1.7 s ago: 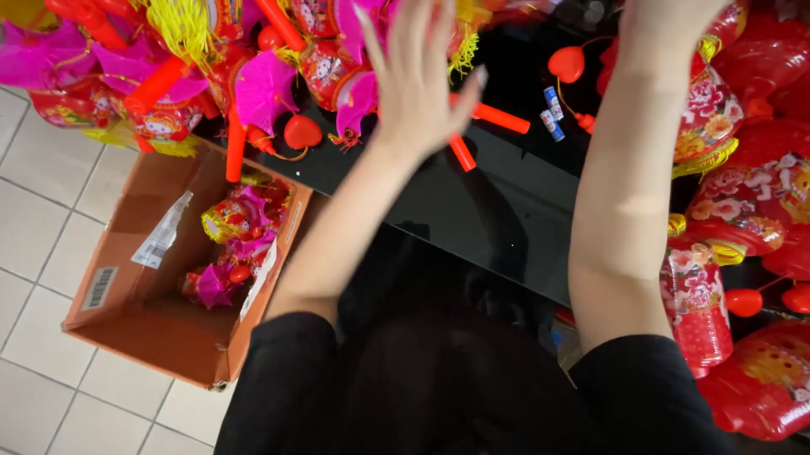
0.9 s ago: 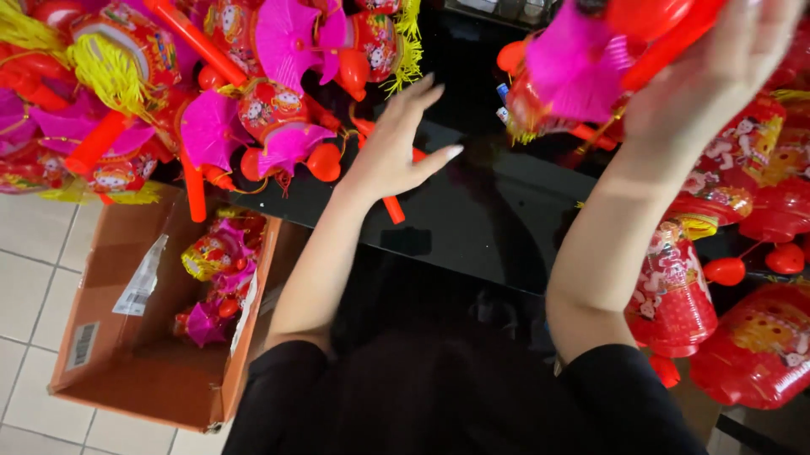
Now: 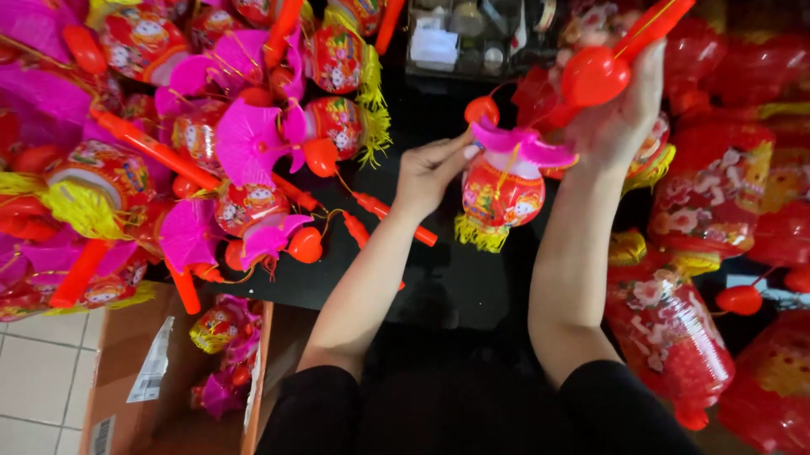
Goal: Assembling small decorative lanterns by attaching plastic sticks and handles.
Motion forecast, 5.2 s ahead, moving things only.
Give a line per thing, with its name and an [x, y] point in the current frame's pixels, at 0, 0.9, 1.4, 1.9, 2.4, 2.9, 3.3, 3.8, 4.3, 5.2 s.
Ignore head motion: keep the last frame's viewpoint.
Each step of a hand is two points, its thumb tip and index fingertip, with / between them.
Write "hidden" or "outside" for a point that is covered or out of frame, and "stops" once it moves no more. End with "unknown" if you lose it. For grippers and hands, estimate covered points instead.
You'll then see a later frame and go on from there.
small red lantern with pink roof and yellow tassel: [504, 183] [516, 123] [469, 126] [460, 127] [459, 126] [474, 108] [508, 105] [458, 125] [491, 109] [529, 117]
red plastic lantern handle: [653, 25] [642, 74] [593, 96] [533, 102] [531, 103] [536, 117] [573, 114] [521, 128] [546, 125] hidden
left hand: [471, 154]/[472, 133] [476, 184]/[454, 98] [466, 168]/[450, 110] [466, 178]/[433, 100] [482, 176]/[474, 170] [469, 156]/[471, 143] [470, 177]/[454, 106] [476, 175]/[462, 164] [466, 158]/[491, 155] [472, 216]/[482, 192]
right hand: [652, 59]/[620, 30] [673, 88]/[688, 45] [638, 64]/[643, 22] [472, 122]/[484, 85] [482, 99]/[490, 97] [509, 81]/[524, 90] [555, 79]/[564, 73] [491, 95]/[503, 99] [543, 81]/[563, 66] [601, 93]/[620, 67]

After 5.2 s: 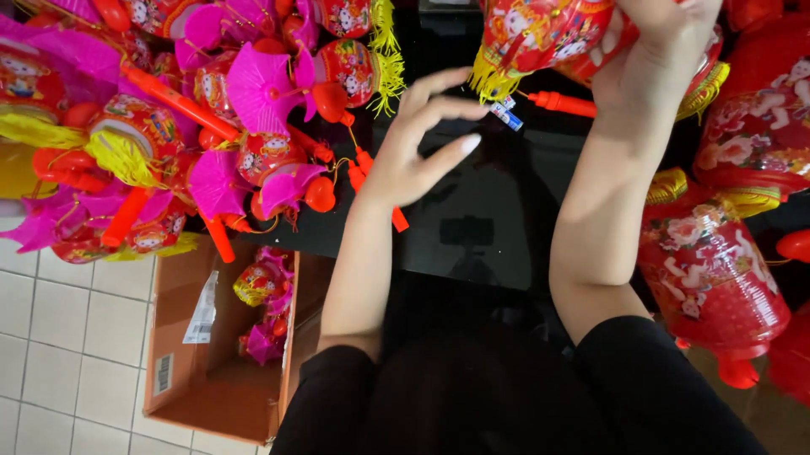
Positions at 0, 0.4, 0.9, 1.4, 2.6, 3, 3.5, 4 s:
small red lantern with pink roof and yellow tassel: [538, 28] [542, 33] [554, 28] [521, 50] [512, 55] [508, 55] [520, 42] [526, 44]
red plastic lantern handle: hidden hidden hidden [598, 58] hidden [582, 60] [594, 53] [601, 47]
left hand: [472, 140]/[481, 112] [502, 120]/[523, 103] [479, 148]/[498, 134] [542, 106]/[520, 62] [536, 115]/[515, 55] [505, 101]/[483, 128] [499, 108]/[525, 114] [459, 108]/[462, 50]
right hand: outside outside outside [587, 10]/[603, 18] [571, 18]/[597, 39] [559, 10]/[589, 45] outside/[613, 41] [601, 3]/[617, 2]

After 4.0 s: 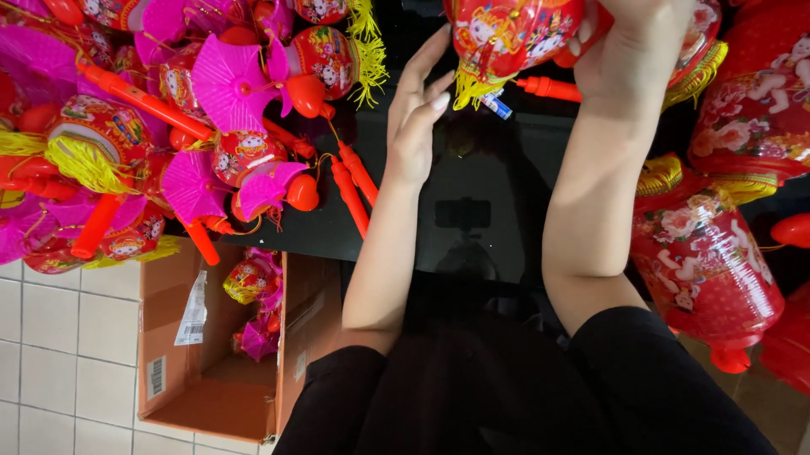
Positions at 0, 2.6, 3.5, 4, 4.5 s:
red plastic lantern handle: [592, 32] [588, 37] [575, 42] [577, 40] [580, 36]
left hand: [441, 102]/[444, 39] [496, 97]/[449, 39] [481, 99]/[468, 87] [478, 103]/[469, 108] [483, 104]/[427, 56]
right hand: outside outside/[599, 17] outside outside outside

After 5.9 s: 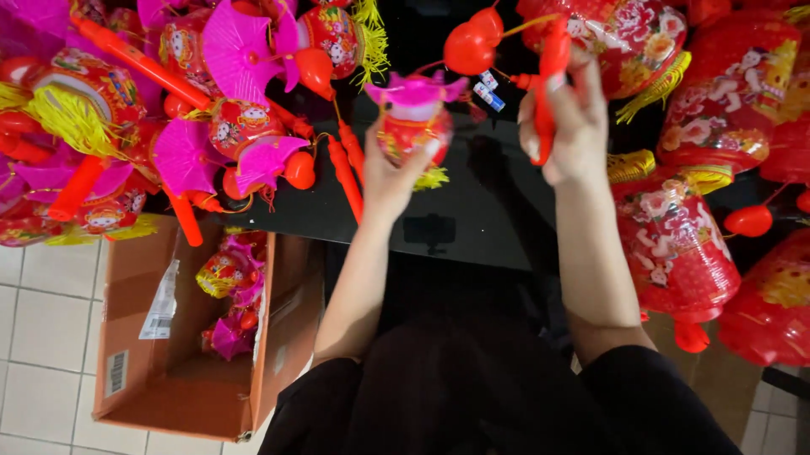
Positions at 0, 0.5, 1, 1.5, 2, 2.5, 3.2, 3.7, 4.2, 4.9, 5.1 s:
small red lantern with pink roof and yellow tassel: [413, 126] [412, 105] [398, 89] stops
red plastic lantern handle: [549, 88] [509, 115] [513, 120] [509, 115] [510, 110] [509, 117] [500, 107] [505, 116] [507, 116] stops
left hand: [432, 148]/[394, 116] [441, 140]/[354, 96] [513, 73]/[527, 62] [514, 84]/[526, 77] [514, 82]/[526, 77] [512, 83]/[526, 75] [489, 76]/[506, 62] [501, 94]/[516, 75] [506, 87]/[522, 73] stops
right hand: [554, 74]/[553, 67] [514, 112]/[506, 91] [519, 111]/[500, 110] [517, 112]/[498, 117] [515, 108]/[493, 111] [516, 110]/[494, 111] [509, 107]/[493, 116] [509, 109]/[496, 131] [512, 113]/[492, 135] [519, 105]/[492, 129] [518, 106]/[493, 130]

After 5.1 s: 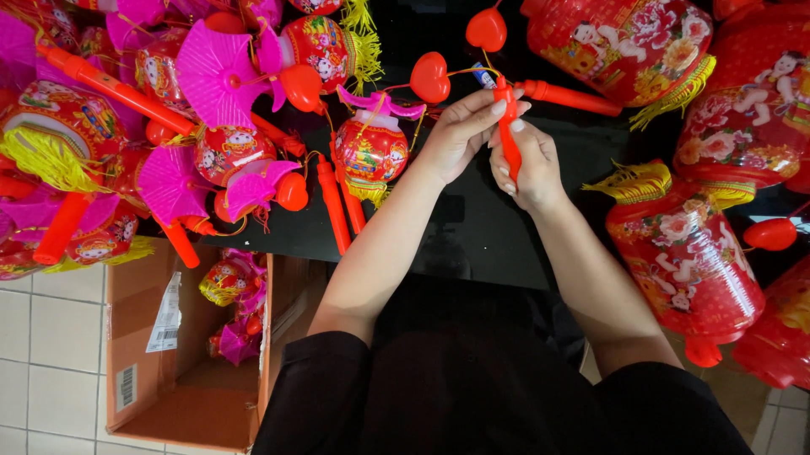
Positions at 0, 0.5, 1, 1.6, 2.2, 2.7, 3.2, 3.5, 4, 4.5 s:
red plastic lantern handle: [508, 128] [507, 127] [508, 128] [507, 128] [497, 115] [498, 108] stops
left hand: [507, 106]/[519, 93] [506, 104]/[521, 90] [503, 104]/[518, 91] [504, 105]/[517, 91] [476, 91]/[481, 84] [463, 82]/[469, 74] stops
right hand: [515, 119]/[489, 145] [517, 120]/[492, 148] [516, 122]/[491, 146] [517, 120]/[492, 147] [497, 137]/[502, 122] [515, 130]/[528, 136] [526, 127]/[530, 143] [544, 128]/[527, 155] [518, 125]/[526, 128] [513, 123]/[516, 128]

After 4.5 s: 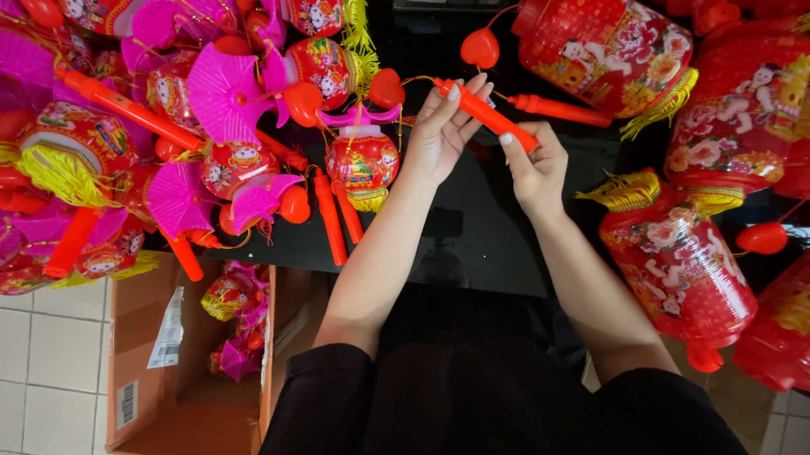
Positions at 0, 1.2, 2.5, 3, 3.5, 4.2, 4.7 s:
red plastic lantern handle: [489, 116] [494, 117] [457, 117] [464, 118] [457, 115] stops
blue and white battery: hidden hidden [488, 133] [502, 71] [476, 151] [517, 143] [546, 137]
left hand: [456, 92]/[461, 85] [460, 96]/[464, 87] [448, 103]/[448, 108] [454, 101]/[454, 108] [448, 99]/[446, 106] stops
right hand: [507, 134]/[510, 139] [516, 133]/[516, 119] [495, 153]/[490, 118] [502, 69]/[515, 49] [503, 75]/[491, 62] [525, 146]/[545, 143] [544, 144]/[543, 125]

